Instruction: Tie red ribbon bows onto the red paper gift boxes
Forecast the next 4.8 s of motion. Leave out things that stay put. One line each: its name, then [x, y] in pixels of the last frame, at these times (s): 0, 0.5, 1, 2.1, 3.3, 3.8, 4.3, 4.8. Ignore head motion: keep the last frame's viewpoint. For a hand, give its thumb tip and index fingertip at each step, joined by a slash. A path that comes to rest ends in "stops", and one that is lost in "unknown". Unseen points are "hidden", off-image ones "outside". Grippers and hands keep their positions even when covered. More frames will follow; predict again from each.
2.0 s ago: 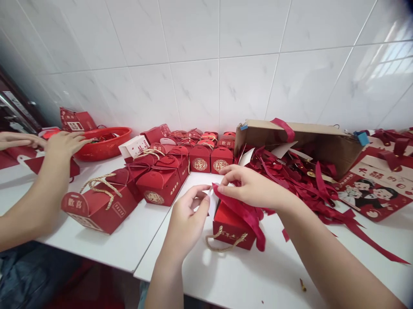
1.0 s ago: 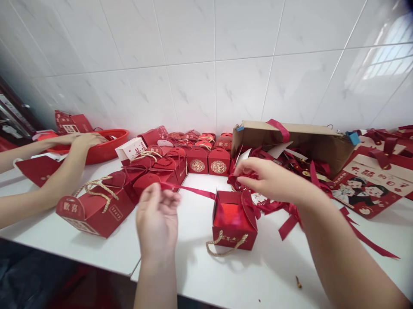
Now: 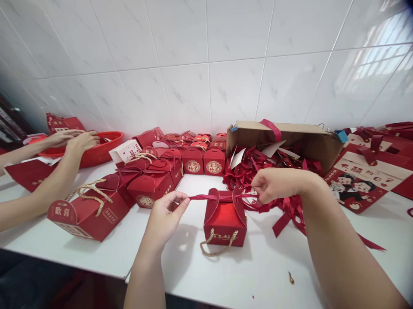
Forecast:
small red gift box with gold rope handles: [225, 221] [225, 221] [225, 221] [225, 221] [225, 221] [225, 223] [236, 229] [239, 250]
red satin ribbon: [223, 197] [223, 198] [224, 200] [226, 198] [230, 200] [229, 206] [245, 210] [244, 228]
left hand: [190, 198]/[188, 201] [187, 204]/[184, 201] [190, 206]/[188, 205] [195, 240]/[205, 231] [186, 154]/[176, 159] [202, 123]/[200, 133] [204, 128]/[195, 153] [219, 142]/[225, 140]
right hand: [267, 200]/[270, 190] [253, 192]/[272, 192] [256, 199]/[272, 195] [255, 143]/[244, 156] [277, 126]/[280, 108] [274, 128]/[277, 111] [293, 122]/[300, 104] [293, 126]/[300, 105]

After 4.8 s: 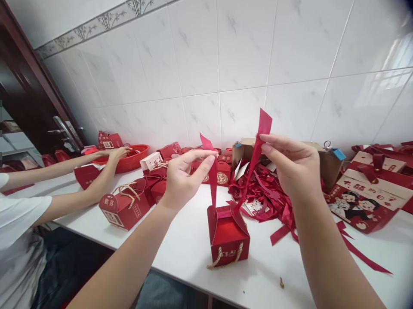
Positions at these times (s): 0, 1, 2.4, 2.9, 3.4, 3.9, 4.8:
left hand: [213, 157]/[218, 156] [204, 148]/[207, 136] [197, 130]/[204, 129] [210, 143]/[210, 138] [232, 165]/[216, 148] [216, 170]/[220, 163] [172, 192]/[174, 185]
right hand: [263, 148]/[263, 137] [255, 156]/[252, 140] [264, 152]/[263, 130] [250, 155]/[247, 144] [229, 171]/[223, 169] [231, 175]/[222, 180] [302, 218]/[293, 225]

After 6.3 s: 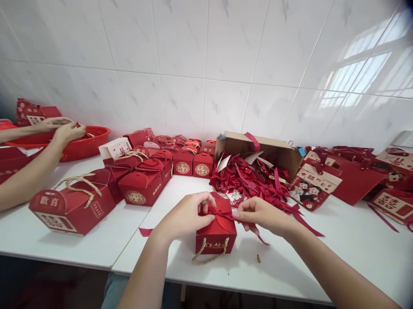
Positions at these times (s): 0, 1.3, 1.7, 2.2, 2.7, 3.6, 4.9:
red satin ribbon: [221, 212] [218, 197] [218, 198] [217, 204] [214, 206] [216, 199] [215, 209]
left hand: [213, 216]/[213, 212] [218, 205]/[221, 215] [215, 196]/[218, 195] [201, 198]/[198, 188] [199, 203]/[185, 220] [204, 182]/[205, 175] [208, 207]/[213, 210]
right hand: [232, 215]/[243, 225] [225, 198]/[220, 197] [222, 200]/[221, 193] [220, 202]/[218, 204] [220, 199]/[219, 201] [216, 205]/[215, 214] [217, 208]/[216, 213]

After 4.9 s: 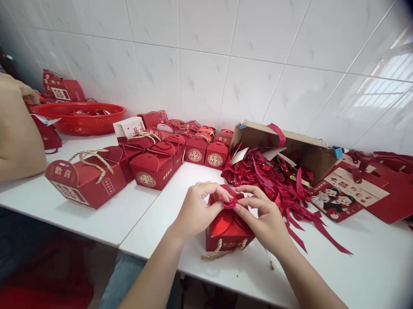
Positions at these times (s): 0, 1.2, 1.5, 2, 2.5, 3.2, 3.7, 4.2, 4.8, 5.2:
small red gift box with gold rope handles: [228, 228] [224, 237] stops
red satin ribbon: [231, 203] [239, 210] [236, 213] [232, 218] [233, 219] [234, 222] [231, 220] [233, 223] [233, 223] [235, 215]
left hand: [222, 200]/[228, 205] [227, 208]/[236, 210] [228, 207]/[236, 210] [219, 200]/[223, 203] [226, 200]/[229, 210] [232, 218]/[234, 220] [232, 208]/[226, 218] [237, 220]/[233, 225] [237, 223]/[231, 224] [239, 213]/[230, 215]
right hand: [233, 204]/[230, 208] [247, 217]/[241, 204] [242, 207]/[235, 205] [246, 218]/[224, 221] [246, 215]/[225, 222] [246, 217]/[228, 225] [246, 216]/[226, 223] [247, 219]/[227, 227] [249, 218]/[228, 226] [251, 214]/[240, 212]

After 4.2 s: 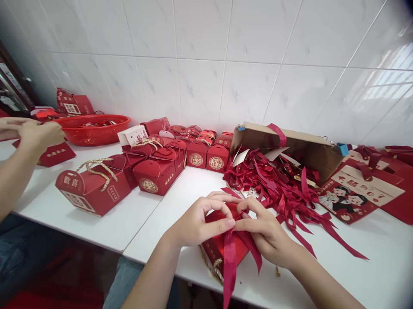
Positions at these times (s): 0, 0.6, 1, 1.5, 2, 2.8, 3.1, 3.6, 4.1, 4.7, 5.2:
red satin ribbon: [232, 227] [232, 228] [233, 220] [239, 216] [241, 220] [239, 219] [240, 220] [236, 223] [238, 225] [236, 221] [232, 221]
left hand: [236, 224]/[231, 230] [236, 228]/[230, 229] [237, 218]/[228, 219] [238, 209]/[231, 219] [240, 216]/[236, 218] [237, 212]/[228, 220] [238, 214]/[229, 223] [238, 220]/[233, 222] [238, 222]/[234, 225] [238, 220]/[233, 222] [223, 196]/[230, 207]
right hand: [248, 224]/[226, 232] [249, 223]/[227, 231] [251, 218]/[238, 216] [249, 211]/[248, 206] [254, 209]/[251, 211] [252, 209]/[252, 211] [253, 209]/[252, 211] [256, 208]/[260, 207] [257, 206]/[269, 208] [256, 207]/[264, 205] [259, 239]/[269, 203]

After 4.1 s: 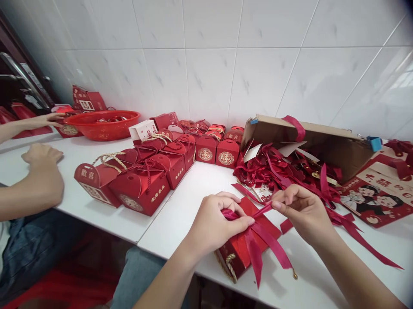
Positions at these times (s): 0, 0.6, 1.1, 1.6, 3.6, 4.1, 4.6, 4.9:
small red gift box with gold rope handles: [247, 242] [247, 242] [238, 240] [327, 250] hidden hidden hidden outside
red satin ribbon: [252, 222] [254, 223] [244, 233] [394, 253] hidden hidden hidden hidden
flat red gift box with cartoon couple flap: [160, 124] [160, 124] [160, 124] [160, 124] hidden hidden hidden [239, 146]
left hand: [253, 219]/[248, 222] [253, 217]/[247, 218] [237, 191]/[243, 203] [251, 222]/[246, 176] unknown
right hand: [272, 203]/[287, 206] [272, 204]/[280, 202] [276, 238]/[287, 200] [321, 275]/[383, 237] unknown

